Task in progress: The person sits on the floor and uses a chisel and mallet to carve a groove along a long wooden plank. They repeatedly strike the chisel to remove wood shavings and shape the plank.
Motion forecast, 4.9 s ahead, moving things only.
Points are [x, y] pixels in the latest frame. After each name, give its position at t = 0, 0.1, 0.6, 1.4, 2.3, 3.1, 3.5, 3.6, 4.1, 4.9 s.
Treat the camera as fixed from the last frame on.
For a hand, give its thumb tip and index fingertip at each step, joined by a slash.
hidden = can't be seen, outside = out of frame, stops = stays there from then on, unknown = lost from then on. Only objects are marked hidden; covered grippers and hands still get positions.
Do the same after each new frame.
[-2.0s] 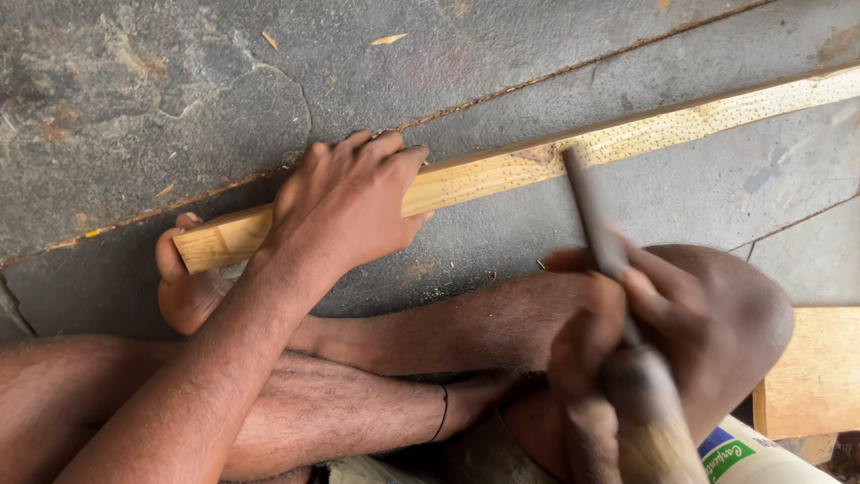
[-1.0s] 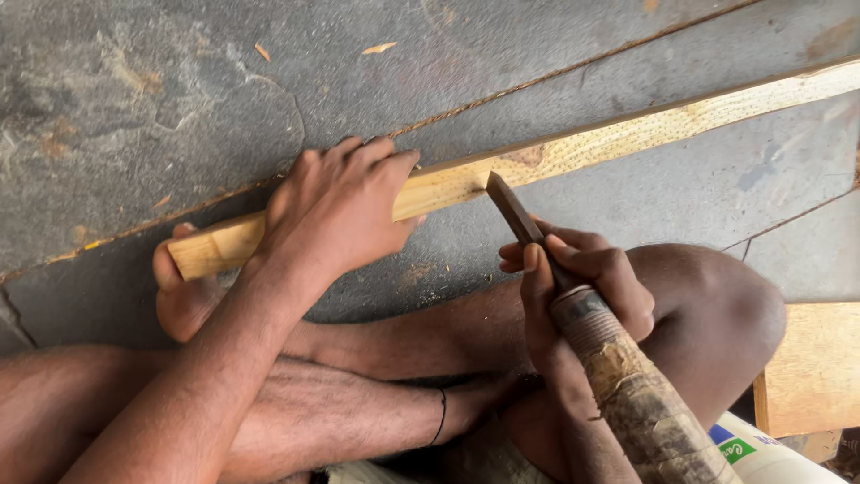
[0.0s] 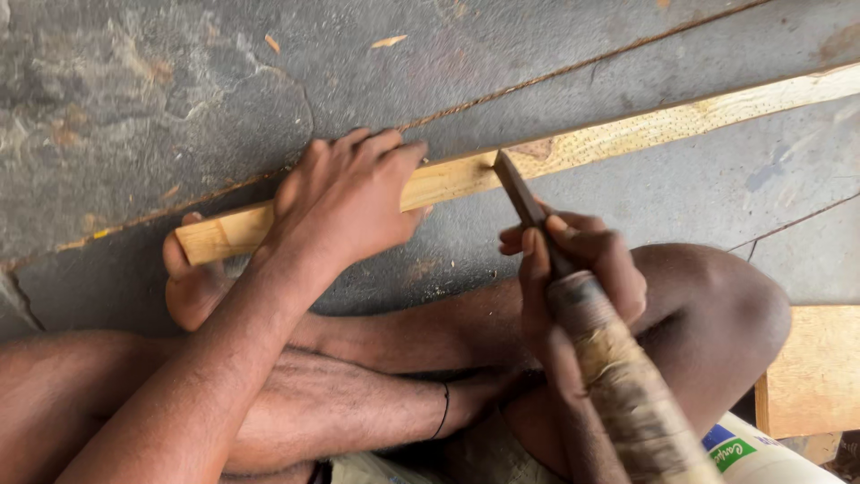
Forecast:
wooden-handled chisel: [591, 320] [585, 328] [613, 337] [633, 343] [638, 351] [637, 346] [629, 362] [592, 328] [615, 337] [655, 383]
long narrow wooden plank: [524, 161] [523, 167] [519, 163] [514, 166] [512, 162] [512, 161] [513, 162] [513, 163] [521, 169] [502, 182]
left hand: [416, 217]/[412, 153] [416, 219]/[411, 150] [412, 220]/[404, 157] [412, 218]/[404, 158] [413, 211]/[403, 152] [410, 213]/[401, 151] [413, 212]/[403, 149] [414, 213]/[405, 147] [417, 215]/[404, 147] [433, 235]/[410, 142]
right hand: [547, 230]/[563, 242] [539, 232]/[553, 245] [565, 236]/[578, 242] [563, 233]/[574, 240] [591, 231]/[574, 240] [593, 233]/[576, 238] [578, 247]/[592, 258] [535, 234]/[550, 244] [556, 240]/[571, 245] [572, 287]/[599, 248]

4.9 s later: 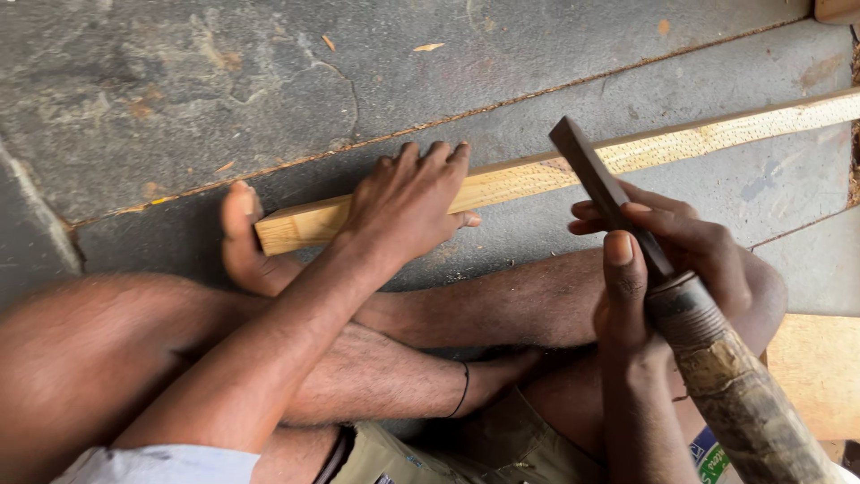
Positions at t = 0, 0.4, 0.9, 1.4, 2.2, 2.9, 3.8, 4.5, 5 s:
wooden-handled chisel: [691, 320] [702, 370] [640, 358] [637, 358] [578, 355] [561, 361] [554, 356] [596, 369] [557, 342]
long narrow wooden plank: [551, 171] [558, 175] [575, 167] [577, 166] [557, 179] stops
left hand: [473, 227]/[457, 144] [478, 231]/[459, 154] [479, 222]/[469, 150] [479, 232]/[469, 163] [442, 138]/[422, 139] [442, 135]/[422, 133] [432, 140]/[411, 91] [433, 129]/[413, 89] [432, 127]/[412, 87]
right hand: [623, 240]/[641, 216] [624, 289]/[645, 255] [587, 273]/[597, 259] [589, 274]/[599, 261] [523, 273]/[534, 275] [510, 272]/[522, 281] [502, 264]/[514, 273] [540, 269]/[556, 263] [523, 267]/[538, 268]

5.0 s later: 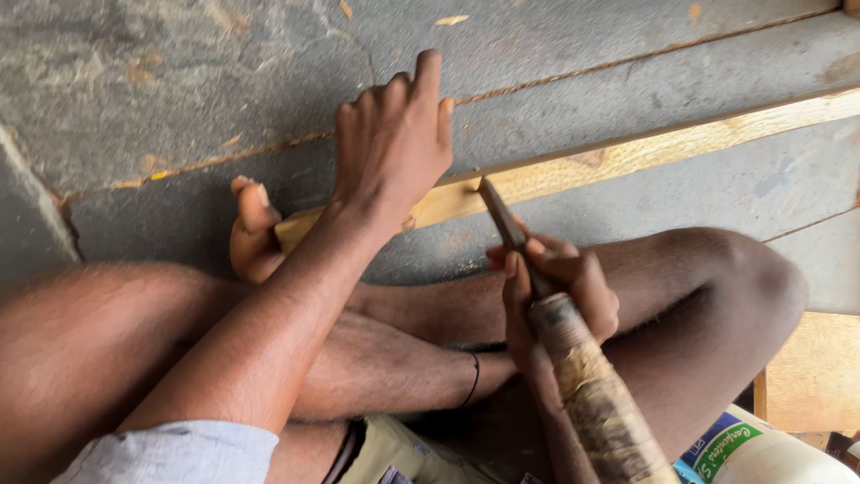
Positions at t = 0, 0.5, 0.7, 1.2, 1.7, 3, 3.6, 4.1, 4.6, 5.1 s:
wooden-handled chisel: [566, 336] [573, 340] [613, 368] [566, 343] [585, 338] [613, 370] [575, 329] [584, 335] [622, 387] [580, 337]
right hand: [536, 259]/[549, 260] [530, 257]/[546, 266] [529, 260]/[549, 267] [518, 254]/[534, 261] [546, 260]/[559, 266] [576, 273]/[590, 270] [524, 237]/[542, 245] [540, 250]/[560, 252] [581, 290]/[601, 279] [548, 266]/[564, 270]

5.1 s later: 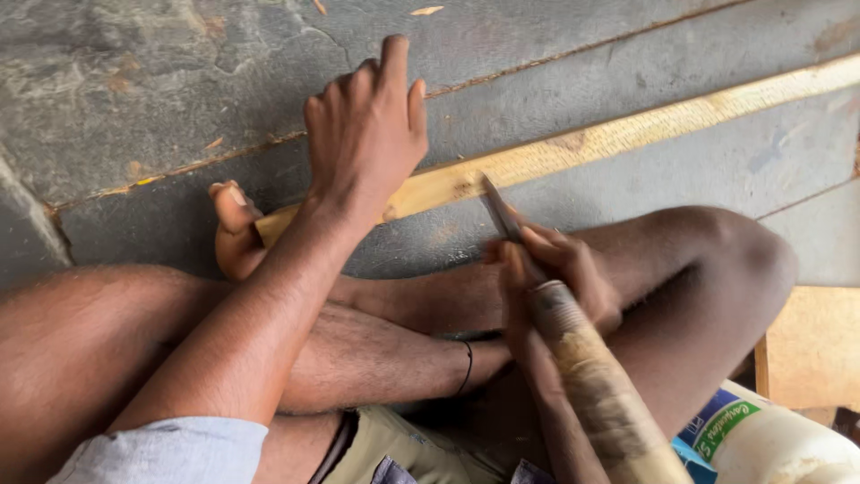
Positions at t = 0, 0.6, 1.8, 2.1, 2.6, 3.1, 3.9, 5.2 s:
wooden-handled chisel: [564, 323] [581, 335] [600, 339] [575, 317] [601, 331] [614, 367] [609, 358] [663, 304]
left hand: [412, 90]/[391, 56] [409, 92]/[390, 60] [409, 87]/[389, 60] [409, 83]/[388, 52] [404, 84]/[386, 57] [405, 79]/[386, 54] [405, 76]/[384, 42] [300, 113]/[265, 135]
right hand: [530, 254]/[547, 258] [535, 258]/[553, 261] [555, 242]/[578, 242] [519, 226]/[537, 222] [559, 244]/[577, 242] [566, 265]/[583, 252] [568, 264]/[584, 259] [621, 244]/[660, 220]

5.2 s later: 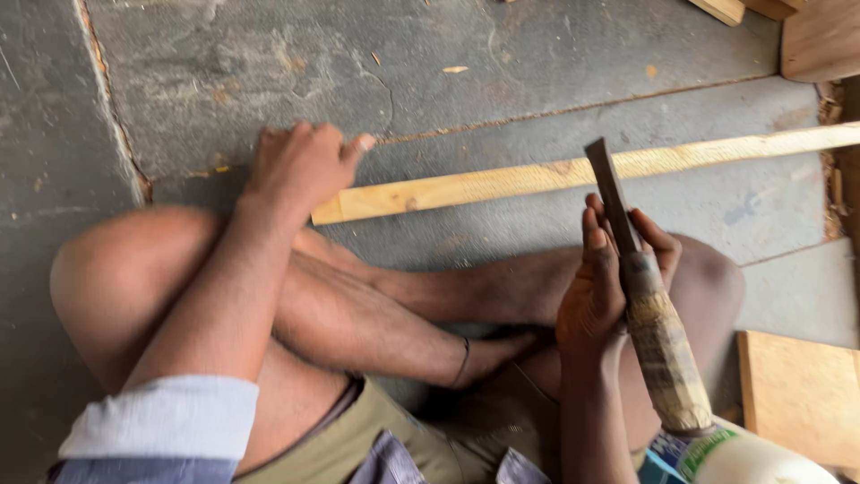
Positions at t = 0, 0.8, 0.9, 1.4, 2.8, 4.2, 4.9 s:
wooden-handled chisel: [645, 290] [601, 299] [605, 269] [600, 257] [559, 272] [519, 286] [548, 283]
left hand: [366, 142]/[337, 159] [367, 85]/[376, 95] [378, 59]/[382, 53] [275, 64]/[287, 69] [325, 116]/[355, 140] [335, 108]/[357, 152] [329, 112]/[351, 150]
right hand: [609, 241]/[640, 224] [577, 244]/[593, 240] [574, 223]/[595, 222] [545, 202]/[561, 195] [491, 215]/[515, 208] [478, 231]/[494, 236] [506, 223]/[521, 224]

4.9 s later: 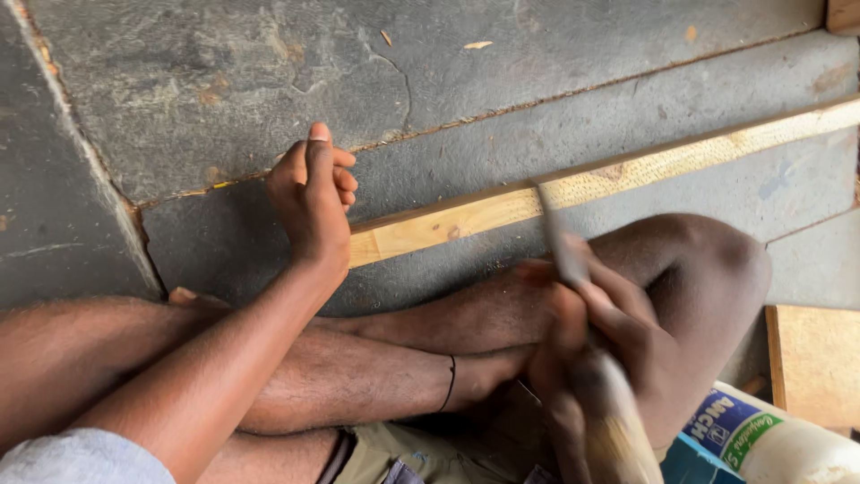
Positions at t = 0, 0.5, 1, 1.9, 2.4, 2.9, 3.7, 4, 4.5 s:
wooden-handled chisel: [599, 374] [596, 388] [549, 341] [550, 344] [595, 365] [606, 368] [563, 339] [609, 374] [559, 336]
right hand: [545, 290]/[564, 290] [519, 275]/[537, 277] [510, 259]/[528, 266] [513, 261]/[523, 268] [543, 286]/[552, 284] [565, 292]/[570, 288] [527, 269]/[540, 273] [538, 266]/[547, 272] [518, 258]/[530, 258]

